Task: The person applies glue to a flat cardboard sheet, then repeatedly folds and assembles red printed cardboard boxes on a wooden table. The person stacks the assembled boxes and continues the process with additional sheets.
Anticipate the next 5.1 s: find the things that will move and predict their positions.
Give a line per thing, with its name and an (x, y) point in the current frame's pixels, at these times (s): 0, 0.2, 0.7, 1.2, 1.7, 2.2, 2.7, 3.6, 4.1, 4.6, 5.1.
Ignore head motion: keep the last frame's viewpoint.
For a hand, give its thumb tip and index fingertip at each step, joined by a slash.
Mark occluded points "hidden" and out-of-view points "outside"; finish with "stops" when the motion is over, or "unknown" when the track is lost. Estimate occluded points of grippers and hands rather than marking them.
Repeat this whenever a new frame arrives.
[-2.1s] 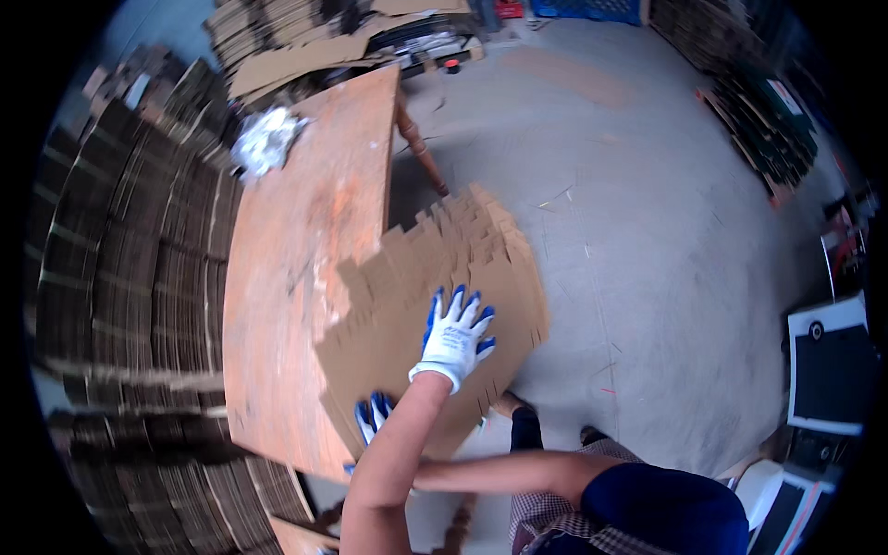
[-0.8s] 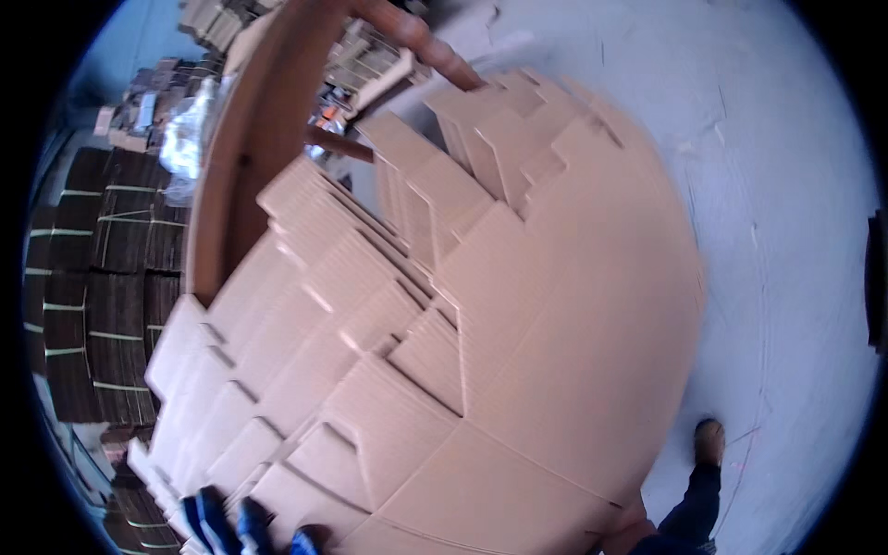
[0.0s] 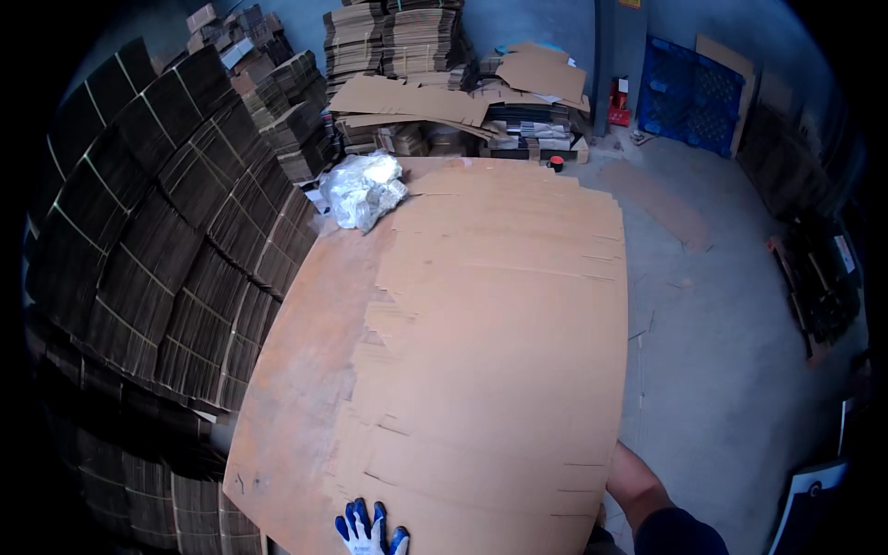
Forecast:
stack of flat brown cardboard sheets: (486, 361) (472, 367) (476, 368) (425, 488) (423, 506) stops
red printed cardboard box blank: hidden hidden hidden hidden (424, 554) outside hidden hidden hidden hidden hidden
left hand: (404, 535)/(379, 505) (385, 551)/(358, 526) (358, 535)/(325, 517) outside unknown
right hand: (589, 401)/(567, 405) (596, 404)/(571, 410) (559, 440)/(545, 445) (551, 460)/(547, 448) outside unknown

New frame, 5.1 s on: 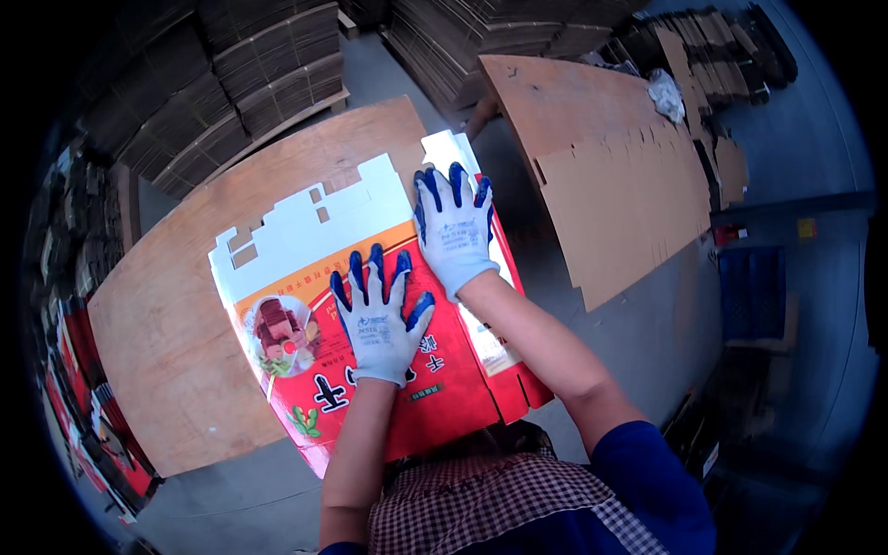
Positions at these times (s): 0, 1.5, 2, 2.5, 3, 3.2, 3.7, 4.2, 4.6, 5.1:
red printed cardboard box blank: (382, 312) (292, 355) hidden hidden hidden hidden hidden hidden hidden hidden
red printed cardboard box blank: (604, 229) (490, 282) (402, 319) (401, 307) (379, 315) (381, 313) (383, 315) (388, 306) stops
red printed cardboard box blank: hidden hidden hidden hidden hidden hidden hidden (615, 219) (615, 215) (712, 191)
left hand: (424, 304)/(399, 263) (290, 345)/(300, 304) (267, 371)/(239, 332) (426, 296)/(402, 257) (431, 300)/(407, 260) (433, 301)/(407, 261) (429, 299)/(404, 263) (416, 297)/(392, 255) (412, 299)/(392, 257) (376, 329)/(356, 294)
right hand: (421, 217)/(421, 180) (696, 265)/(683, 205) (498, 346)/(503, 292) (577, 261)/(578, 246) (468, 213)/(464, 173) (441, 217)/(431, 181) (415, 197)/(414, 164) (546, 306)/(574, 274) (587, 260)/(595, 239) unknown

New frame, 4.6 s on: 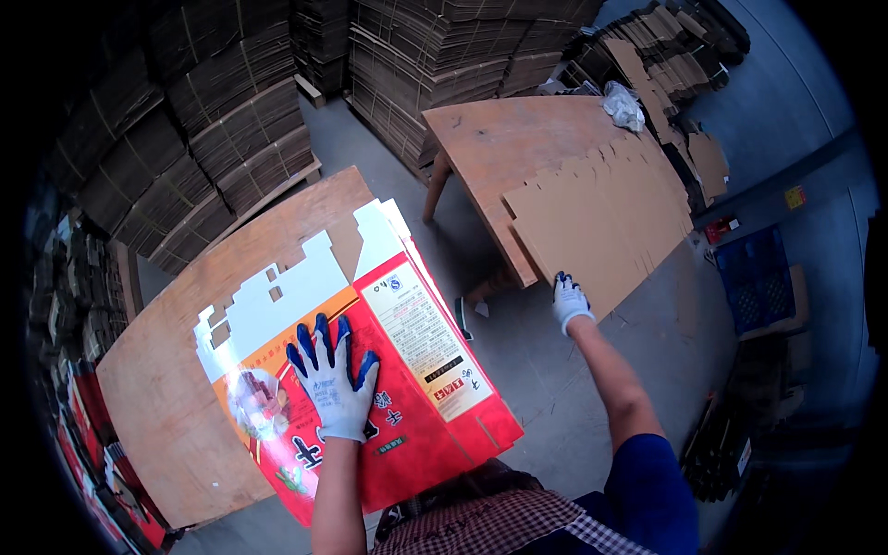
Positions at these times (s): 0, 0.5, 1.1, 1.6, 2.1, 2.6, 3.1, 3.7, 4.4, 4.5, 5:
red printed cardboard box blank: (576, 243) (640, 199) (320, 408) (339, 387) (306, 393) (313, 384) (346, 360) (247, 456) (247, 456) (247, 456) hidden
red printed cardboard box blank: hidden hidden hidden hidden hidden hidden (569, 245) (589, 229) (418, 328) (399, 347) (356, 398)
left hand: (367, 362)/(341, 325) (338, 392)/(315, 362) (248, 429)/(236, 401) (378, 350)/(350, 315) (382, 352)/(355, 318) (374, 350)/(355, 321) (356, 346)/(338, 313) (347, 350)/(328, 319) (252, 394)/(262, 361) (267, 386)/(270, 356) (245, 405)/(212, 378)
right hand: (556, 295)/(561, 271) (857, 200)/(835, 129) (453, 394)/(457, 333) (507, 315)/(513, 286) (396, 272)/(386, 237) (360, 277)/(351, 247) (441, 400)/(438, 362) (563, 284)/(567, 260) (695, 281)/(664, 178) (592, 316)/(580, 226) (443, 394)/(443, 345)

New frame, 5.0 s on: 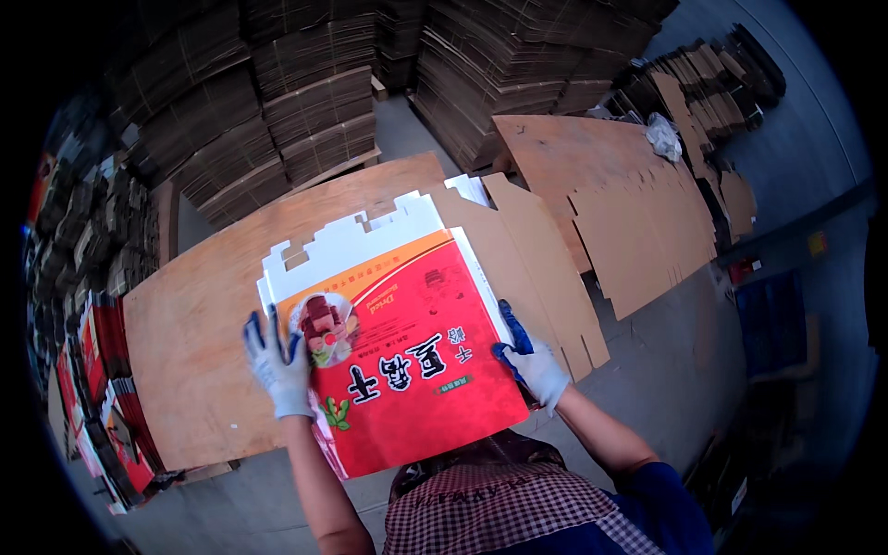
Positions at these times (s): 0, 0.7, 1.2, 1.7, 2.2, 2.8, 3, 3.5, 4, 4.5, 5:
red printed cardboard box blank: (423, 340) (416, 321) (409, 328) (408, 324) (408, 326) (408, 326) (408, 326) (408, 326) hidden hidden hidden
red printed cardboard box blank: hidden hidden hidden hidden (618, 245) (625, 228) (666, 199) (457, 302) (436, 338) (429, 323) (408, 324)
left hand: (305, 337)/(279, 304) (458, 300)/(437, 266) (456, 298)/(439, 264) (449, 301)/(432, 270) (428, 299)/(413, 263) (428, 305)/(417, 273) (409, 331)/(398, 299) (308, 334)/(315, 310) (384, 312)/(368, 275) (447, 300)/(426, 270) unknown
right hand: (500, 350)/(505, 307) (566, 253)/(552, 245) (460, 232)/(451, 206) (460, 260)/(457, 227) (571, 319)/(593, 290) (649, 233)/(648, 213) (762, 185)/(756, 155) (576, 283)/(573, 234) (490, 354)/(497, 317) (599, 247)/(578, 247) (462, 222)/(453, 196)

